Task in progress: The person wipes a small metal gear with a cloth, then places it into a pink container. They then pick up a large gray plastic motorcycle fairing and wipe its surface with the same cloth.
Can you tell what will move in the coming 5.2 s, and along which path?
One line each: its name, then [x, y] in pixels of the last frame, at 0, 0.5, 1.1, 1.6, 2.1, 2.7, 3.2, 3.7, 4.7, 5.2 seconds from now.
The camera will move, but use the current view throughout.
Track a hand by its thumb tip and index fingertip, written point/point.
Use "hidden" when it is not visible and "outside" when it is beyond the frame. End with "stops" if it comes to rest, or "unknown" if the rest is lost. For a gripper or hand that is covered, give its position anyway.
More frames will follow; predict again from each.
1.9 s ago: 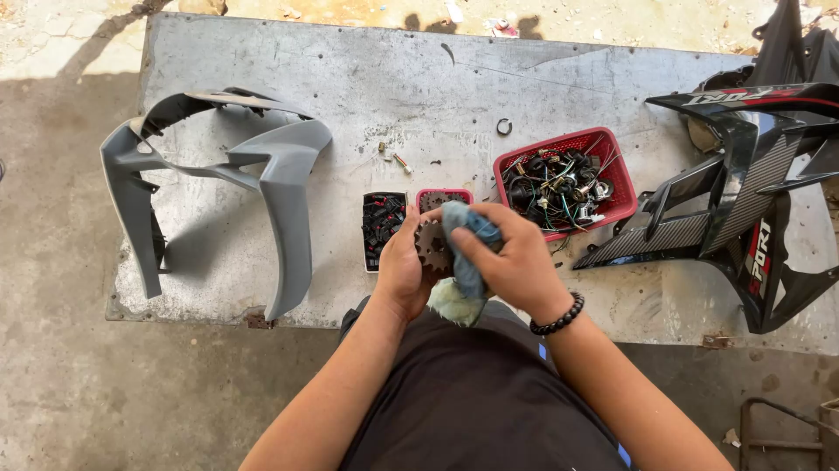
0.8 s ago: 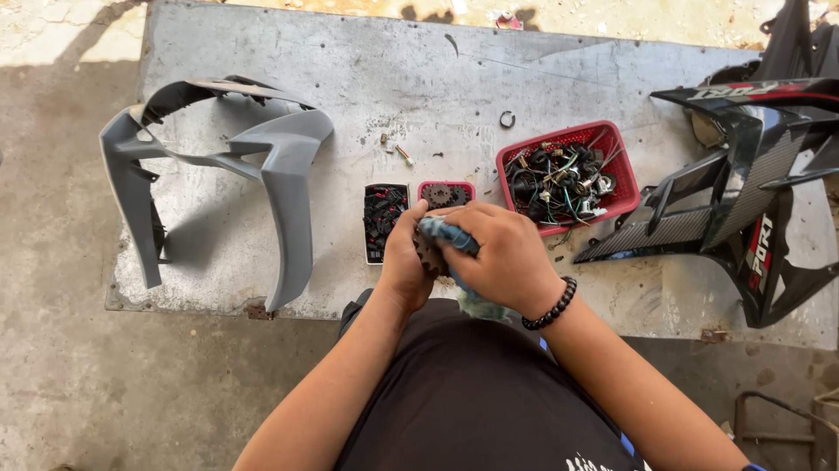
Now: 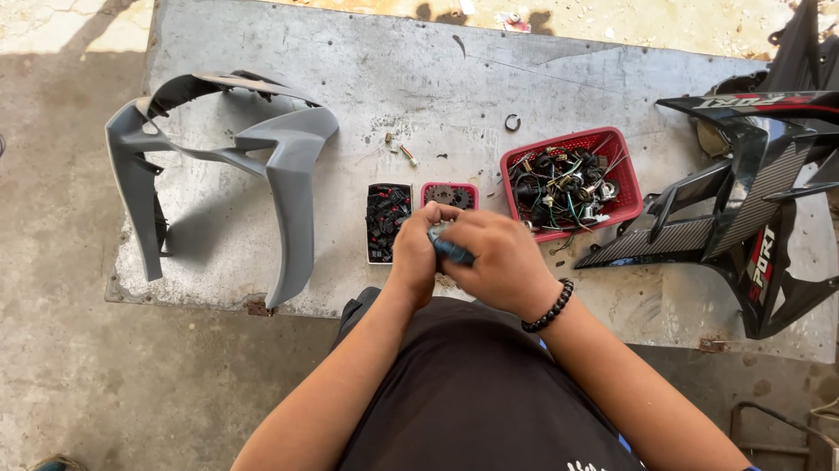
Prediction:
blue cleaning cloth: [451, 249] [459, 234] [488, 259] [480, 255] [469, 264] [477, 260] [474, 255] [480, 259] [473, 262] [471, 276]
small metal gear: [442, 246] [449, 258] [458, 241] [445, 238] [444, 241] [450, 250] [454, 251] [457, 246] [453, 251] [449, 266]
left hand: [435, 208]/[462, 211] [433, 204]/[467, 219] [441, 217]/[469, 190] [423, 203]/[448, 207] [432, 210]/[460, 212] [448, 215]/[468, 222] [449, 210]/[477, 218] [447, 205]/[475, 217] [448, 212]/[471, 232] [447, 225]/[469, 233]
right hand: [443, 255]/[442, 248] [451, 236]/[459, 235] [479, 234]/[471, 216] [470, 231]/[466, 214] [457, 256]/[457, 240] [460, 232]/[465, 218] [459, 239]/[472, 234] [473, 224]/[472, 214] [467, 231]/[466, 220] [458, 252]/[458, 242]

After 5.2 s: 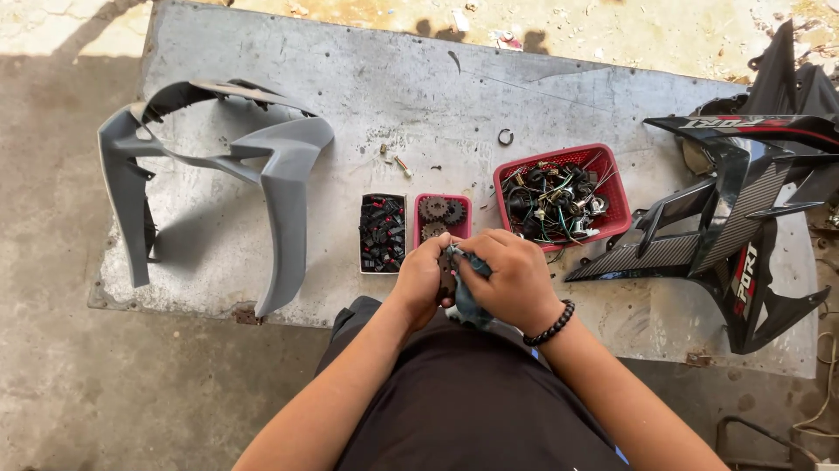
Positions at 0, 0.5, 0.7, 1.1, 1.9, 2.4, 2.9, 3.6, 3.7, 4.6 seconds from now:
blue cleaning cloth: [469, 285] [478, 286] [478, 284] [491, 276] [452, 291] [455, 276] [457, 258] [457, 296] [470, 283] [467, 274]
small metal gear: [447, 275] [451, 273] [451, 277] [443, 255] [430, 244] [437, 250] [439, 258] [437, 258] [441, 263] [441, 256]
left hand: [446, 234]/[467, 243] [453, 232]/[466, 250] [450, 235]/[467, 246] [425, 227]/[461, 224] [406, 215]/[443, 214] [419, 225]/[455, 220] [429, 229]/[454, 227] [421, 233]/[452, 230] [423, 236]/[448, 232] [426, 229]/[452, 228]
right hand: [457, 261]/[458, 250] [463, 257]/[466, 246] [464, 262]/[462, 250] [482, 246]/[478, 238] [434, 279]/[431, 272] [440, 260]/[437, 253] [443, 250]/[443, 238] [437, 287]/[441, 278] [449, 256]/[455, 244] [452, 251]/[457, 245]

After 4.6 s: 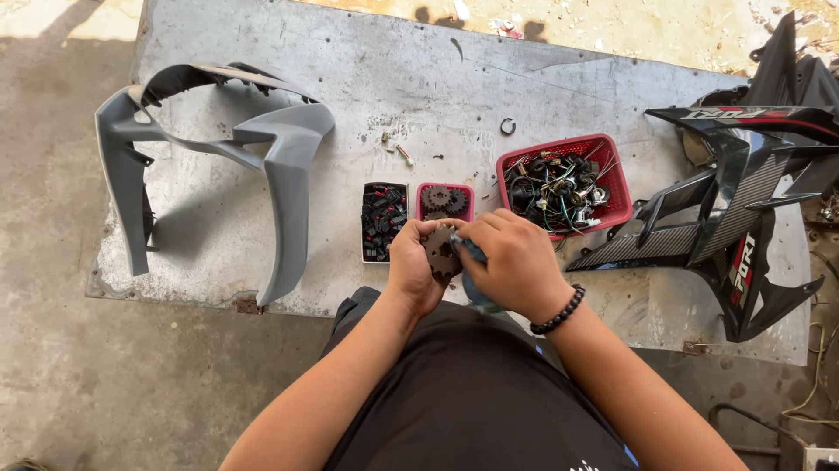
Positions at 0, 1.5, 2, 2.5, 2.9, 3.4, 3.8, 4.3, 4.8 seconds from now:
blue cleaning cloth: [473, 268] [457, 283] [473, 254] [465, 245] [452, 241] [458, 277] [468, 256] [461, 282] [464, 268]
small metal gear: [444, 250] [431, 237] [433, 237] [434, 237] [432, 240] stops
left hand: [428, 223]/[455, 222] [407, 211]/[436, 209] [408, 208]/[437, 207] [412, 214]/[438, 206] [414, 210]/[434, 206] [411, 218]/[441, 211] [420, 217]/[451, 209] [416, 212]/[449, 207] [410, 214]/[441, 211]
right hand: [457, 245]/[463, 238] [441, 265]/[445, 256] [460, 234]/[465, 224] [461, 243]/[454, 220] [441, 240]/[447, 222] [447, 265]/[440, 253] [459, 235]/[456, 222] [445, 280]/[436, 269] [453, 261]/[449, 242]

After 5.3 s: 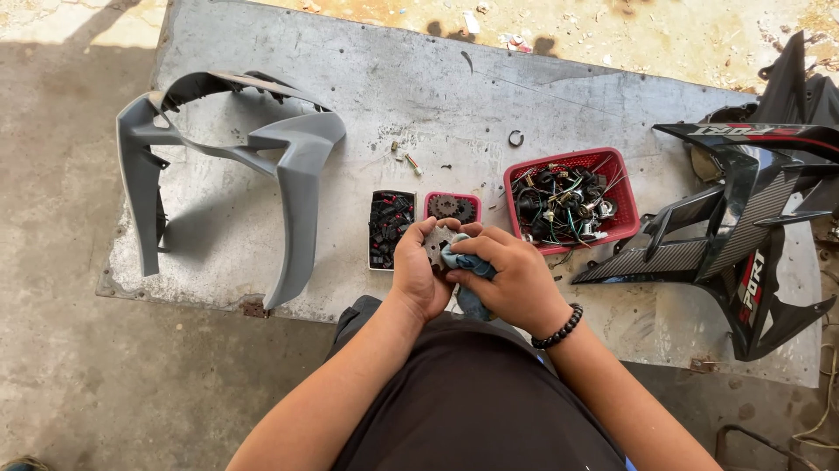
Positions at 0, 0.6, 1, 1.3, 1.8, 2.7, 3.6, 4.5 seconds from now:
blue cleaning cloth: [469, 268] [467, 256] [462, 265] [475, 257] [479, 286] [469, 283] [451, 253] [459, 260]
small metal gear: [442, 247] [449, 252] [445, 243] [449, 248] [456, 245] [444, 245] [437, 241] [422, 250]
left hand: [427, 218]/[452, 220] [440, 221]/[464, 226] [436, 218]/[459, 224] [434, 216]/[462, 223] [436, 211]/[470, 224] [417, 202]/[455, 225] [407, 205]/[449, 233] [370, 210]/[427, 226]
right hand: [447, 274]/[449, 249] [459, 246]/[458, 232] [458, 264]/[454, 251] [463, 247]/[462, 231] [468, 275]/[466, 258] [454, 274]/[458, 264] [446, 257]/[443, 247] [460, 242]/[457, 231]

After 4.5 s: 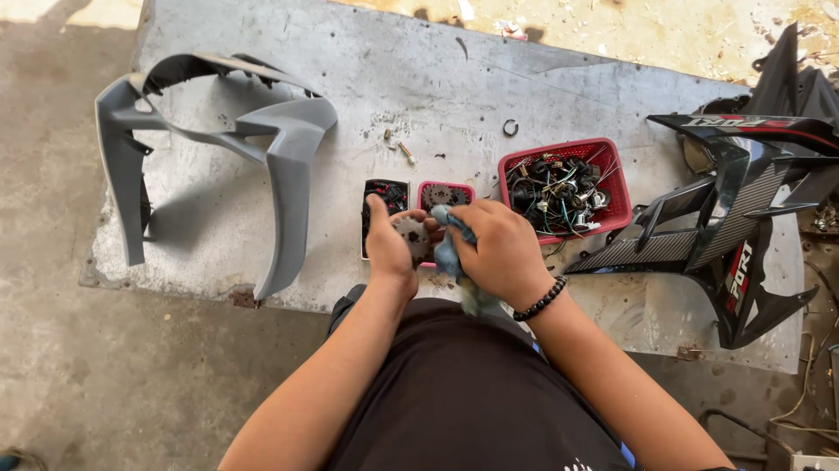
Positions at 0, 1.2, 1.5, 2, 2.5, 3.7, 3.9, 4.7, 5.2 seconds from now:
blue cleaning cloth: [451, 249] [449, 243] [473, 229] [499, 237] [476, 281] [443, 256] [440, 254] [449, 234] [464, 238]
small metal gear: [413, 238] [415, 241] [421, 243] [445, 231] [463, 238] [436, 213] [433, 211] [457, 202] [457, 202]
small metal gear: hidden hidden hidden [428, 239] [428, 243] [425, 236] [421, 235] [431, 219] [444, 241]
left hand: [360, 197]/[418, 214] [379, 200]/[426, 216] [378, 196]/[432, 215] [434, 237]/[444, 200] [449, 242]/[446, 218] [428, 236]/[427, 226] [424, 236]/[422, 227] [425, 197]/[446, 200] [443, 209]/[471, 216]
right hand: [451, 230]/[449, 219] [451, 228]/[443, 214] [474, 216]/[470, 202] [516, 215]/[502, 183] [470, 246]/[466, 230] [442, 238]/[446, 231] [438, 237]/[442, 230] [445, 222]/[448, 211] [463, 231]/[464, 215]

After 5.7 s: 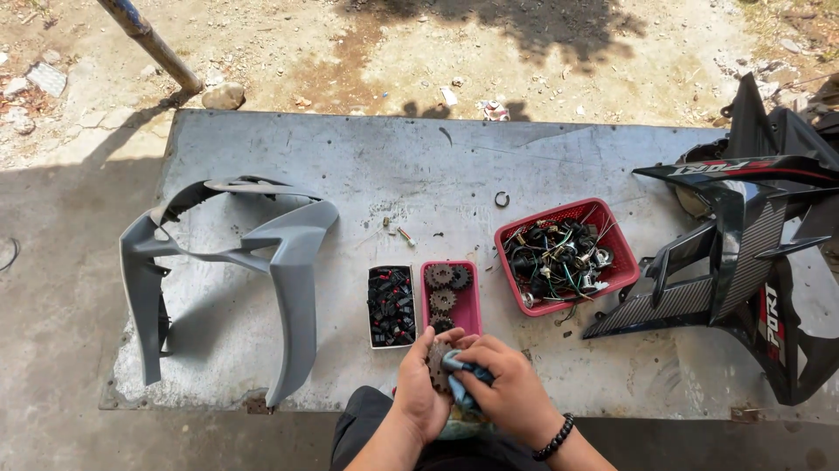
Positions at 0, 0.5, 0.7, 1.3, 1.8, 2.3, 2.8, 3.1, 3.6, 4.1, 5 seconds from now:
blue cleaning cloth: [464, 382] [458, 390] [468, 362] [459, 366] [462, 361] [455, 370] [457, 355] [452, 352] [463, 352] [457, 353] [457, 356]
small metal gear: [440, 364] [439, 372] [446, 362] [442, 362] [440, 360] [437, 368] [433, 350] [435, 349] [439, 347] hidden hidden
left hand: [424, 330]/[460, 332] [428, 329]/[464, 332] [438, 327]/[475, 331] [427, 321]/[465, 325] [428, 315]/[465, 318] [424, 319]/[463, 318] [419, 304]/[464, 301] [422, 302]/[467, 301] [421, 310]/[467, 309] [427, 299]/[473, 299] [421, 301]/[469, 301]
right hand: [458, 375]/[453, 363] [455, 387]/[445, 373] [462, 357]/[457, 342] [448, 361]/[442, 350] [450, 356]/[444, 345] [456, 390]/[440, 348] [452, 360]/[444, 338] [444, 361]/[439, 333] [456, 350]/[451, 329] [449, 358]/[443, 338] [452, 358]/[448, 341]

